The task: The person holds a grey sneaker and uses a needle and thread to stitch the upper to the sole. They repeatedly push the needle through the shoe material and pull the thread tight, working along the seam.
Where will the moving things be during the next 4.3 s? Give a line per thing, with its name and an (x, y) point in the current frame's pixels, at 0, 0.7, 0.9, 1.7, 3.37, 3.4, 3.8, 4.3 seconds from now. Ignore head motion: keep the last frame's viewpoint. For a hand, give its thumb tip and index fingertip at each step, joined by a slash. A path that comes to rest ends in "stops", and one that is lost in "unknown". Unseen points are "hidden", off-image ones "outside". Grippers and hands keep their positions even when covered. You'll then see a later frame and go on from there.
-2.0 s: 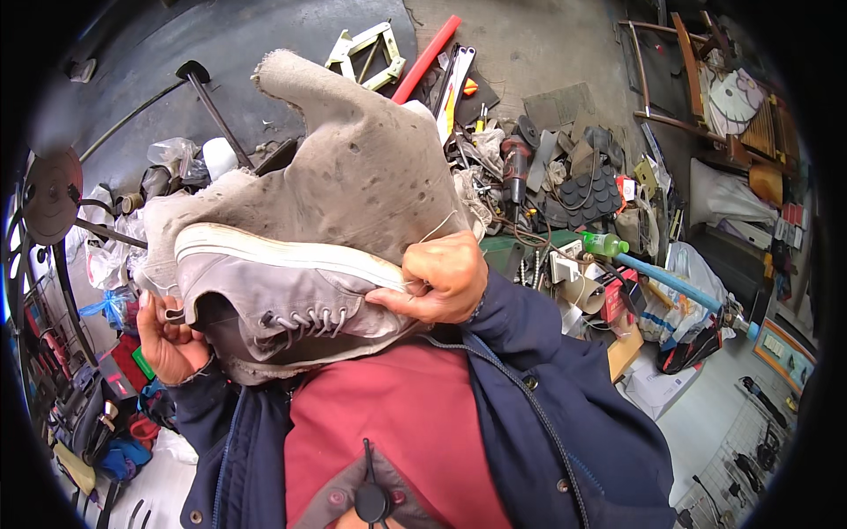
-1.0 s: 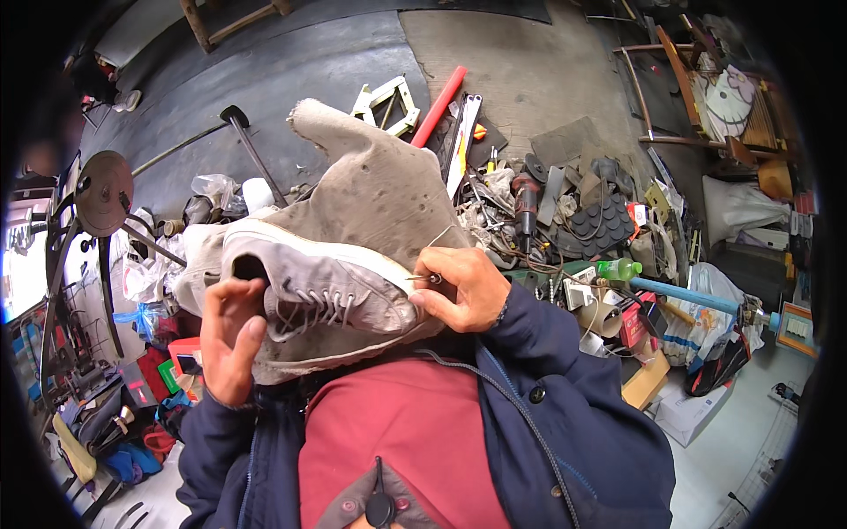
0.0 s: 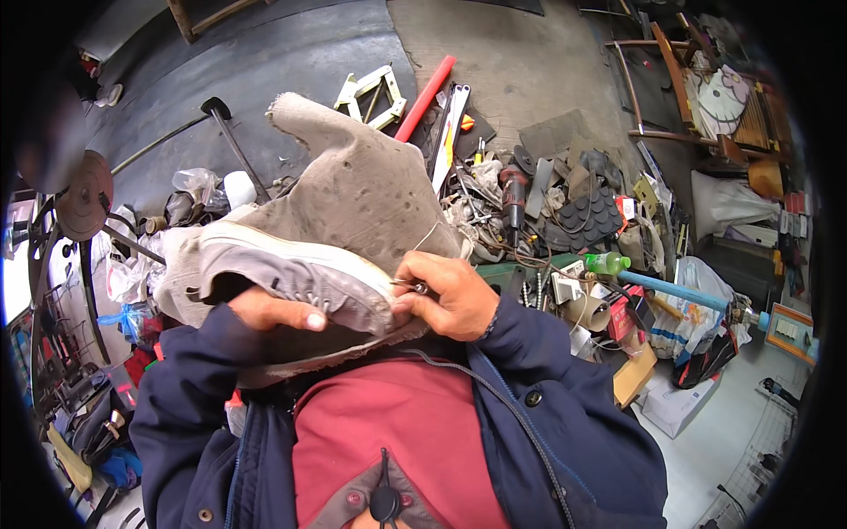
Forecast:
grey sneaker with white sole: (299, 275) (288, 270) (289, 272) (281, 271) (289, 273) stops
white sewing thread: (426, 237) (403, 245) stops
left hand: (322, 325)/(341, 276) (298, 327)/(315, 270) (301, 328)/(318, 268) (306, 329)/(325, 269) (321, 320)/(344, 282) (322, 320)/(344, 283) (330, 322)/(349, 292) (330, 312)/(349, 277)
right hand: (395, 305)/(403, 289) (455, 268)/(431, 244) (420, 310)/(390, 280) (424, 309)/(383, 286) (416, 280)/(390, 277) (419, 281)/(392, 278) (412, 297)/(391, 285) (393, 288)/(391, 280)

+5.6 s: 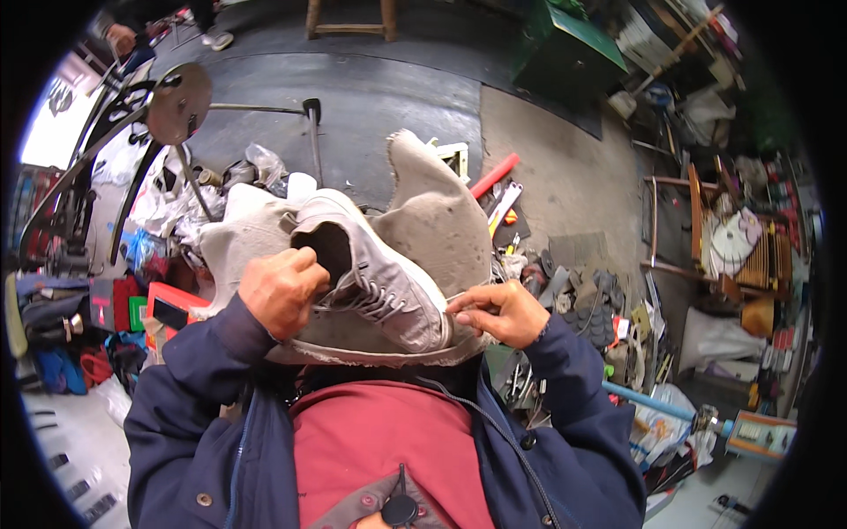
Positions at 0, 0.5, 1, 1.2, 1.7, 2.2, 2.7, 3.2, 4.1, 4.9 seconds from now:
metal stitching awl: hidden hidden hidden hidden (462, 309) (463, 313) (464, 317) (493, 311) (469, 325) (458, 319)
white sewing thread: (454, 296) (312, 300) (315, 303) (329, 269) (373, 280) (412, 290) (446, 298) (458, 310) (461, 293) (459, 291)
left hand: (314, 289)/(313, 286) (309, 307)/(303, 288) (309, 261)/(313, 273) (315, 254)/(318, 261) (380, 296)/(399, 285) (392, 297)/(420, 296) (394, 289)/(409, 291) (381, 289)/(394, 290) (378, 286)/(405, 287) (310, 307)/(279, 302)
right hand: (460, 318)/(450, 310) (464, 319)/(456, 311) (461, 318)/(453, 311) (455, 321)/(448, 312) (452, 321)/(445, 310) (450, 322)/(446, 314) (447, 332)/(452, 310) (468, 331)/(500, 316) (442, 345)/(464, 332) (421, 341)/(452, 316)

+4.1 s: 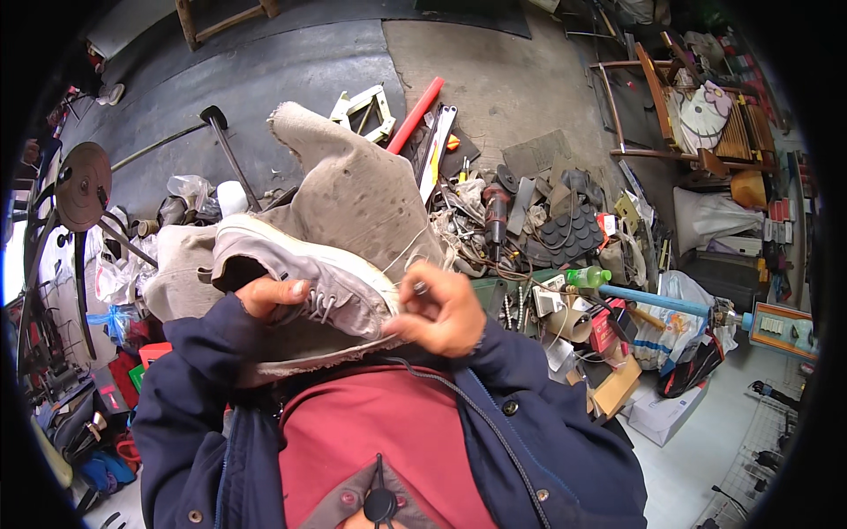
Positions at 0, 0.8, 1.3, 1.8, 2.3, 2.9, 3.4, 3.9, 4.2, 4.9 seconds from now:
grey sneaker with white sole: (307, 278) (302, 279) (302, 285) (306, 272) (306, 274) (306, 285) (300, 280) (299, 283) (297, 285) (293, 288)
metal stitching awl: (418, 288) (404, 284) (432, 271) (419, 291) (546, 216) (448, 274) (429, 280) (412, 285) (403, 288) (403, 301)
white sewing thread: (405, 251) (399, 251) (405, 267) (403, 249) (444, 245) (404, 280) (389, 309) (218, 319) (198, 311) (235, 314)
left hand: (300, 286)/(339, 268) (255, 327)/(225, 334) (163, 317)/(190, 320) (355, 308)/(354, 301) (341, 278)/(331, 281) (317, 321)/(323, 314) (245, 323)/(255, 313) (164, 331)/(165, 338) (119, 318)/(136, 331) (140, 286)/(153, 299)
right hand: (394, 321)/(416, 297) (373, 321)/(396, 284) (403, 295)/(423, 279) (423, 307)/(406, 289) (546, 212)/(522, 209) (424, 283)/(421, 295) (378, 349)/(399, 342) (387, 333)/(396, 327) (380, 306)/(395, 281) (370, 316)/(407, 302)

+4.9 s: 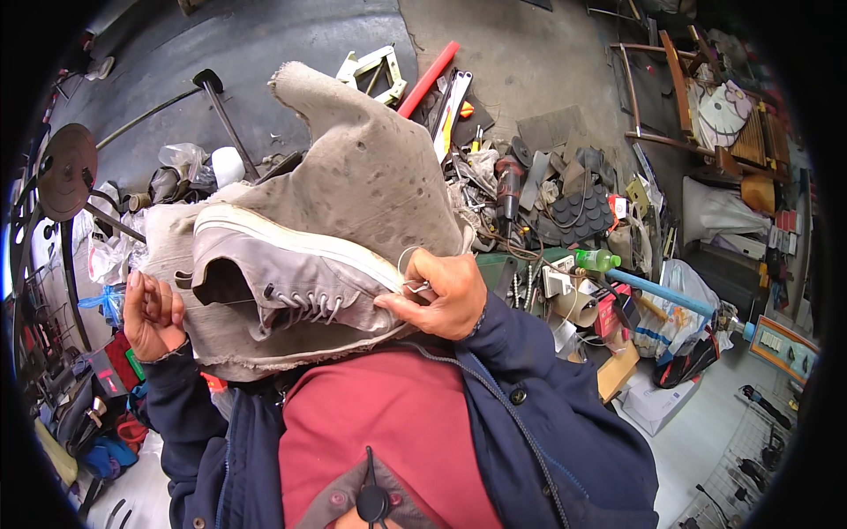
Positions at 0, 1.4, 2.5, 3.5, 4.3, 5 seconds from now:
grey sneaker with white sole: (296, 272) (302, 270) (282, 248) stops
metal stitching awl: (418, 287) (425, 278) (483, 217) hidden hidden (421, 255)
white sewing thread: (233, 303) (415, 254) (422, 243) (417, 227) stops
left hand: (130, 275)/(144, 289) (227, 323)/(215, 283) (290, 302)/(318, 240) (288, 309)/(312, 244) (302, 318)/(329, 240) (292, 299)/(320, 232)
right hand: (382, 303)/(422, 288) (407, 314)/(417, 278) (456, 222)/(453, 211) (418, 306)/(392, 271) (407, 273)/(385, 262) (416, 262)/(395, 259)

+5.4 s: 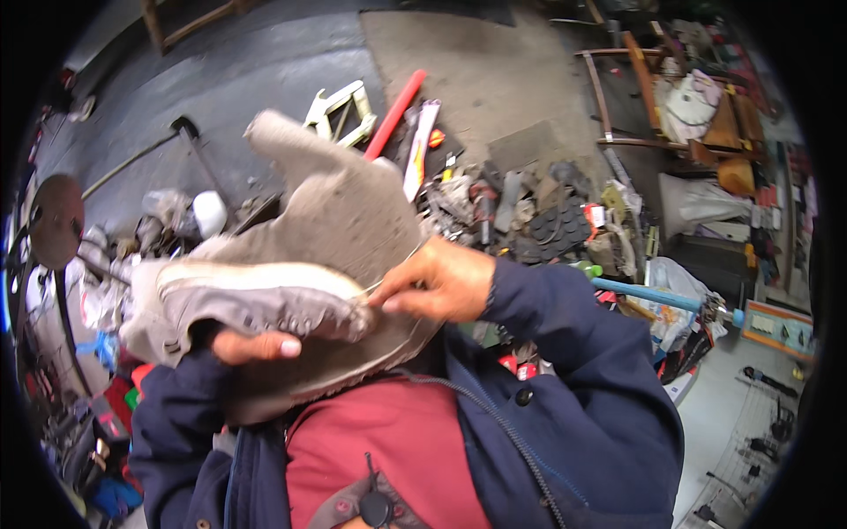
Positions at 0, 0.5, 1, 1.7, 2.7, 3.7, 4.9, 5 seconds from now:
grey sneaker with white sole: (262, 299) (266, 303) (265, 299) (283, 298) (288, 294) stops
white sewing thread: (392, 273) (392, 273) (392, 273) (392, 273) (389, 286) (162, 337) (383, 289) (384, 289)
left hand: (291, 348)/(307, 285) (304, 350)/(324, 289) (308, 346)/(324, 290) (273, 344)/(278, 299) (238, 332)/(235, 327) (278, 334)/(287, 311) (314, 322)/(337, 294) (314, 322)/(336, 293)
right hand: (392, 306)/(372, 299) (387, 319)/(370, 307) (376, 311)/(371, 301) (404, 304)/(389, 297) (409, 299)/(397, 292) (403, 304)/(392, 296) (401, 318)/(405, 286) (401, 317)/(406, 284)

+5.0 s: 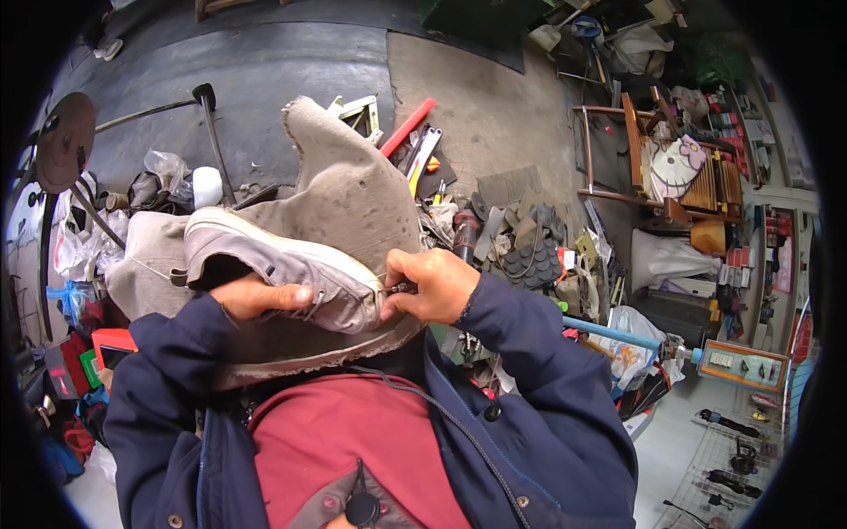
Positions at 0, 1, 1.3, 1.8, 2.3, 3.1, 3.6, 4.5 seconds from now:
grey sneaker with white sole: (286, 271) (292, 276) (292, 278) (290, 281) (303, 274) stops
metal stitching awl: (396, 288) (475, 280) (390, 282) (390, 289) (430, 284) (422, 298) (393, 273) (445, 286)
white sewing thread: (381, 275) (393, 274) (384, 260) (179, 274) (379, 279) (380, 286) (389, 239) (419, 267)
left hand: (310, 294)/(329, 278) (289, 285)/(313, 268) (282, 331)/(254, 294) (70, 260)/(77, 284) (369, 315)/(383, 302) (343, 276)/(342, 269) (347, 285)/(351, 278) (316, 287)/(333, 275)
right hand: (386, 311)/(396, 280) (459, 283)/(459, 291) (352, 322)/(387, 293) (356, 318)/(389, 289) (422, 296)/(415, 265) (424, 302)/(410, 301) (379, 292)/(375, 269) (454, 247)/(433, 263)

